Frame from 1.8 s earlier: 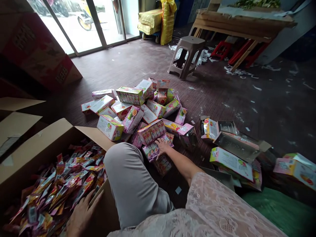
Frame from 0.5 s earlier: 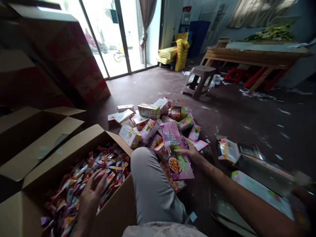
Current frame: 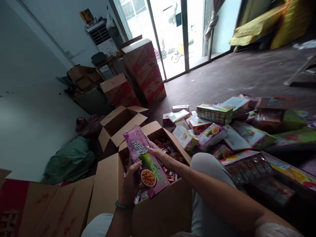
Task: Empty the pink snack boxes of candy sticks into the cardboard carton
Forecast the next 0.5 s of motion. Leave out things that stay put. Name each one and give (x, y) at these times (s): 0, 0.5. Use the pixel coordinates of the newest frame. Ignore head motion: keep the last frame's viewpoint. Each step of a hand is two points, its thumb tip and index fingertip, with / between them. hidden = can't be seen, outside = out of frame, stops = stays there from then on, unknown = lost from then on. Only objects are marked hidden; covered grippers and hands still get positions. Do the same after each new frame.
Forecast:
purple passion fruit snack box: (146, 161) (141, 169)
left hand: (139, 160)/(142, 155) (138, 166)/(133, 153)
right hand: (147, 148)/(144, 138) (141, 169)/(140, 154)

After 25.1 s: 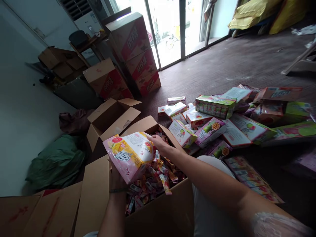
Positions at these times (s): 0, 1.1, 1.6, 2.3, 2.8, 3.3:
pink and yellow grapefruit snack box: hidden (130, 142) (126, 143) (73, 157) (54, 177) (51, 178)

